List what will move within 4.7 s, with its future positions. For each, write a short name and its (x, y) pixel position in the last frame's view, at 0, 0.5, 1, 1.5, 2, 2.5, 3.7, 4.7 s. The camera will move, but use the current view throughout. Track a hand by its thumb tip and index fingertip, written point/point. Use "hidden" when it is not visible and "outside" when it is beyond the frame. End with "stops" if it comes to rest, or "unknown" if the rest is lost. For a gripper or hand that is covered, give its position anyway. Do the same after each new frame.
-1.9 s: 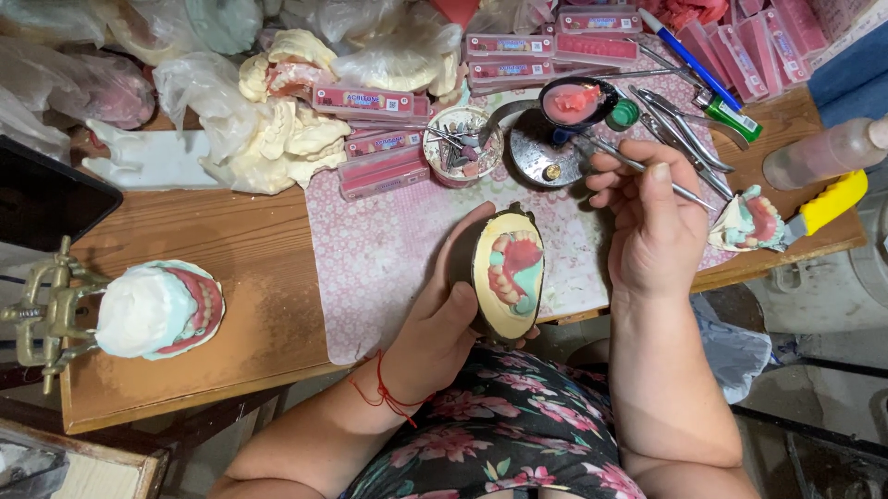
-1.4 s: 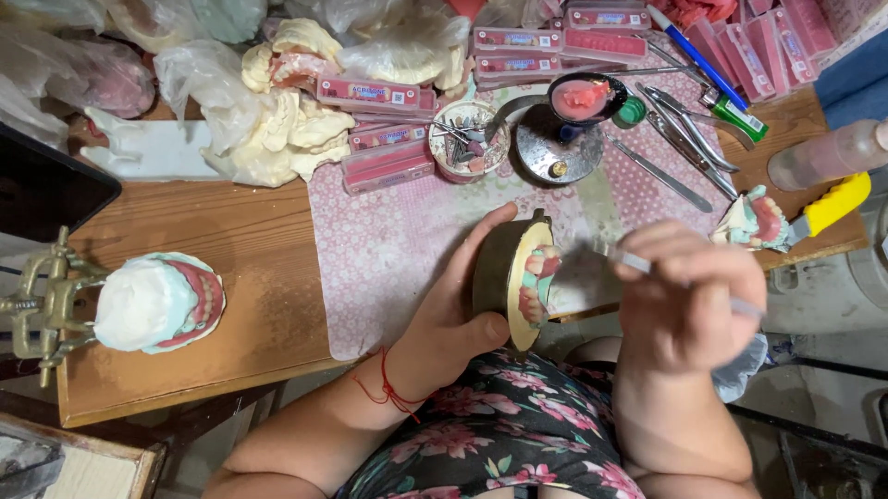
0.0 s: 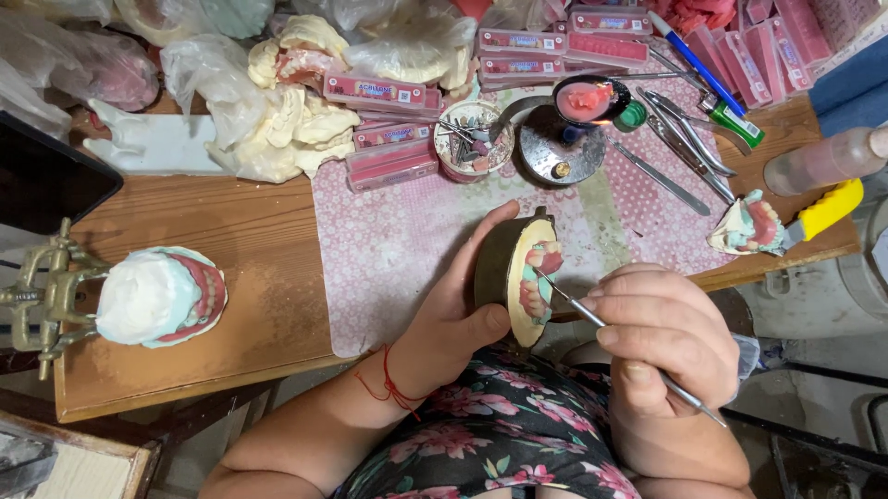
metal wax carving tool: (631, 347) (641, 347) (616, 341) (614, 340) (612, 335) (618, 333) (605, 346) (654, 301)
left hand: (506, 311)/(514, 207) (495, 306)/(511, 209) (491, 301)/(516, 215) (488, 297)/(519, 218) (481, 288)/(521, 217) (480, 290)/(521, 219) (482, 291)/(519, 216) (500, 337)/(526, 217)
right hand: (638, 368)/(606, 341) (655, 379)/(627, 341) (626, 367)/(596, 336) (623, 365)/(598, 340) (621, 359)/(591, 329) (628, 357)/(600, 330) (635, 388)/(583, 341) (696, 305)/(621, 294)

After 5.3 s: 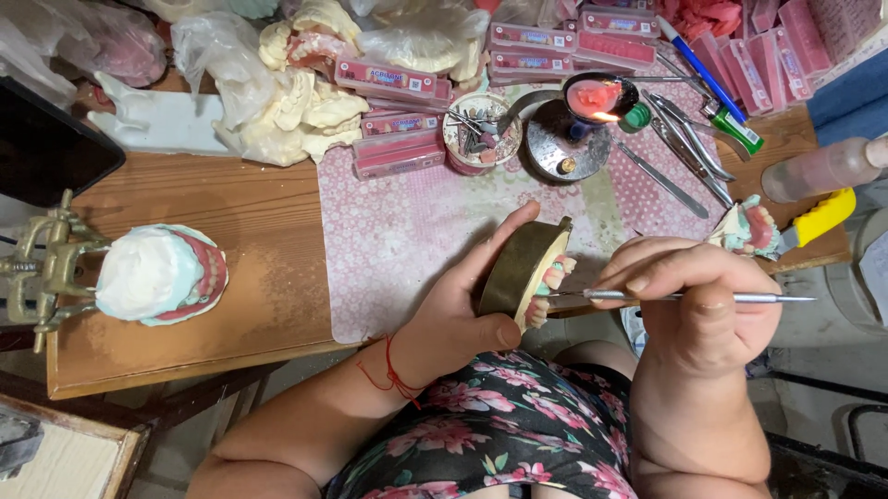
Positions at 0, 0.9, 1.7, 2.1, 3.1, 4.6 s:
metal dental flask with denture model: (530, 277) (512, 270) (510, 265) (515, 267) (524, 269) (530, 274)
metal wax carving tool: (680, 295) (665, 172) (668, 174) (663, 173) (657, 276) (645, 355)
left hand: (511, 332)/(532, 206) (475, 292)/(499, 204) (528, 338)/(467, 200) (522, 344)/(495, 201) (509, 326)/(500, 210) (518, 332)/(515, 218)
right hand: (708, 297)/(641, 288) (675, 159)/(649, 154) (676, 164)/(650, 156) (675, 166)/(650, 156) (698, 284)/(657, 274) (635, 373)/(596, 346)

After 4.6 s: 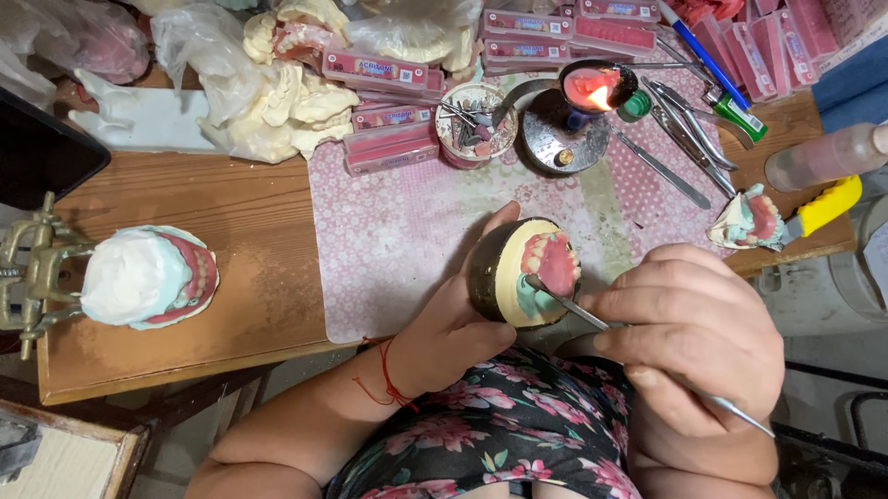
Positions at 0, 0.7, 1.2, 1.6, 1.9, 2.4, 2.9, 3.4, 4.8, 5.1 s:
metal dental flask with denture model: (529, 272) (528, 279) (526, 283) (527, 287) (531, 289) (525, 270) (515, 255) (510, 254) stops
metal wax carving tool: (648, 356) (655, 303) (650, 290) (696, 293) (697, 287) (758, 202) (671, 207) (580, 320) (556, 334) (562, 334)
left hand: (516, 332)/(513, 213) (514, 332)/(514, 217) (509, 336)/(516, 217) (517, 350)/(525, 212) (519, 353)/(523, 211) (510, 325)/(504, 207) (486, 310)/(502, 222) (493, 310)/(493, 206) (485, 307)/(508, 231) (485, 307)/(513, 232)
right hand: (638, 376)/(597, 347) (678, 316)/(642, 304) (672, 301)/(640, 291) (720, 306)/(675, 293) (684, 295)/(645, 290) (789, 179)/(730, 195) (664, 190)/(646, 187) (596, 348)/(564, 317) (571, 357)/(541, 339) (573, 351)/(545, 339)

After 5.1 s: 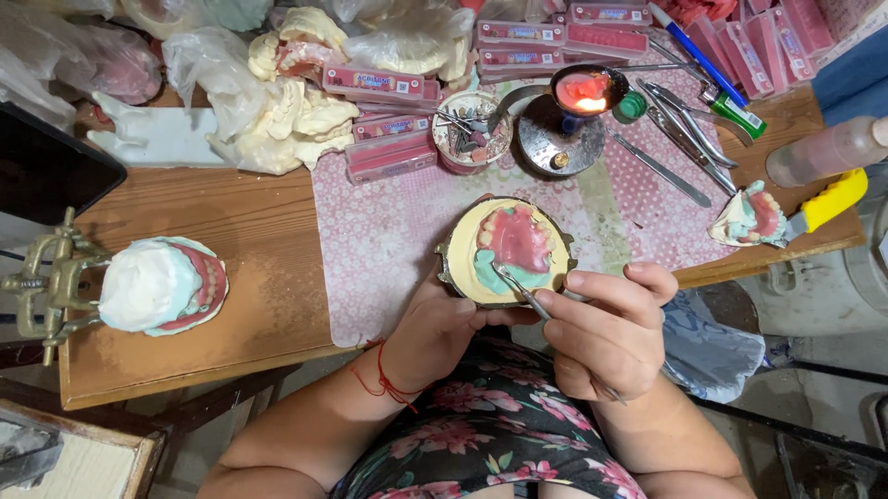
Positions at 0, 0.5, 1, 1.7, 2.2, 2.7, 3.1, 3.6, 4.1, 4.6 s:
metal dental flask with denture model: (506, 252) (510, 271) (492, 277) (490, 272) (493, 276) (495, 275) (489, 269) (486, 270) (474, 266) (476, 267)
metal wax carving tool: (561, 333) (691, 270) (702, 253) (738, 327) (685, 329) (690, 364) (695, 370) (784, 233) (697, 136) (685, 311)
left hand: (484, 308)/(512, 234) (478, 333)/(493, 209) (397, 293)/(479, 216) (475, 339)/(492, 254) (482, 343)/(510, 271) (490, 347)/(503, 255) (488, 342)/(497, 249) (478, 331)/(494, 250) (455, 312)/(489, 247) (456, 314)/(483, 239)
right hand: (571, 349)/(544, 338) (705, 286)/(698, 273) (703, 244)/(677, 235) (770, 357)/(698, 317) (683, 341)/(657, 319) (672, 368)/(641, 349) (676, 377)/(649, 348) (779, 197)/(776, 212) (687, 121)/(672, 120) (675, 319)/(651, 299)

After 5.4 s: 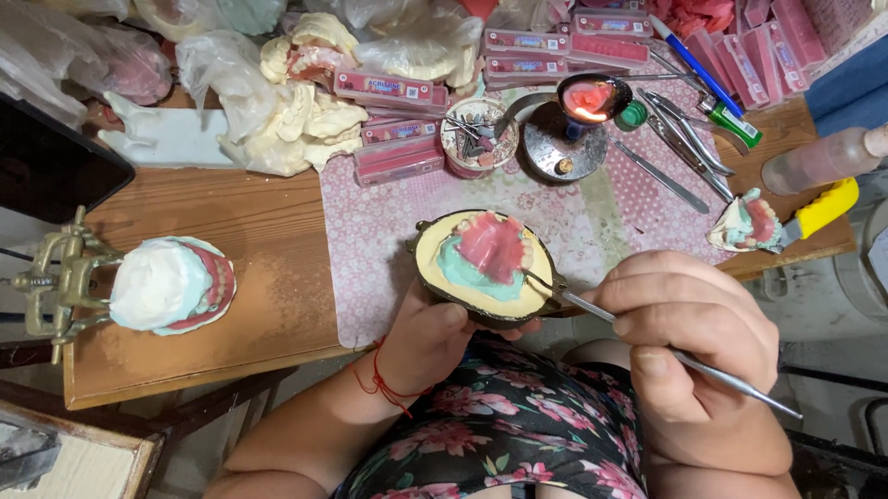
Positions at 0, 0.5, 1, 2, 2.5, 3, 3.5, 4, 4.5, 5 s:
metal wax carving tool: (660, 345) (663, 341) (650, 330) (707, 134) (640, 276) (708, 263) (702, 124) (704, 124) (630, 266) (712, 197)
left hand: (474, 314)/(500, 242) (461, 314)/(487, 239) (436, 307)/(504, 249) (421, 282)/(508, 260) (431, 294)/(504, 236) (433, 295)/(520, 251) (427, 268)/(523, 263) (429, 269)/(527, 268) (435, 273)/(515, 247) (433, 274)/(522, 254)
right hand: (648, 349)/(624, 331) (656, 350)/(630, 327) (659, 343)/(623, 322) (720, 120)/(699, 121) (661, 277)/(629, 275) (737, 267)/(711, 256) (720, 111)/(692, 116) (723, 108)/(698, 114) (647, 263)/(618, 266) (765, 175)/(730, 194)

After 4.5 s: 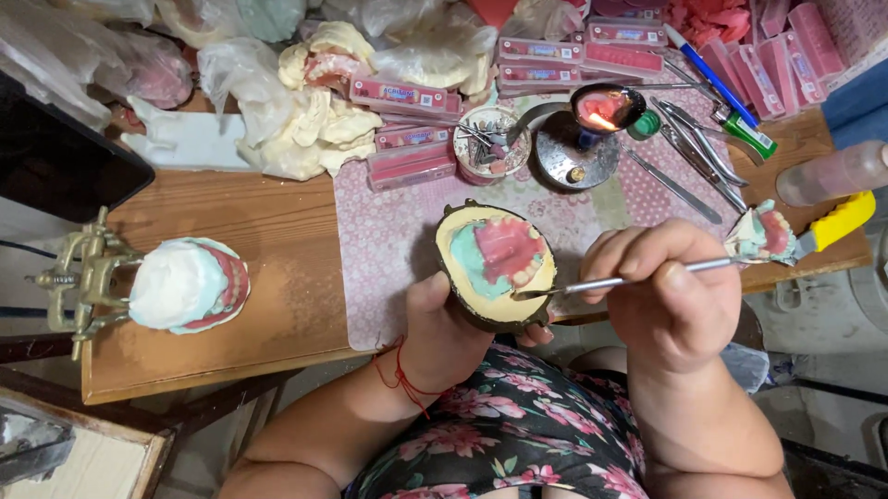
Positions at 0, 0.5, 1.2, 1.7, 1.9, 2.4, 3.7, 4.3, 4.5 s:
metal wax carving tool: (645, 276) (729, 208) (718, 231) (728, 139) (715, 133) (727, 163) (712, 134) (693, 236) (651, 286)
round metal alcohol burner: (574, 152) (574, 152) (581, 177) (576, 188) stops
left hand: (447, 278)/(527, 253) (445, 278)/(535, 260) (444, 275)/(534, 276) (442, 278)/(533, 275) (444, 280)/(535, 279) (447, 283)/(529, 251) (449, 281)/(538, 270) (450, 286)/(529, 260) (453, 282)/(529, 244)
right hand: (663, 274)/(633, 276) (784, 187)/(748, 205) (750, 200)/(720, 231) (758, 124)/(721, 129) (745, 114)/(707, 122) (761, 151)/(729, 157) (744, 121)/(717, 126) (751, 219)/(706, 229) (684, 278)/(650, 282)

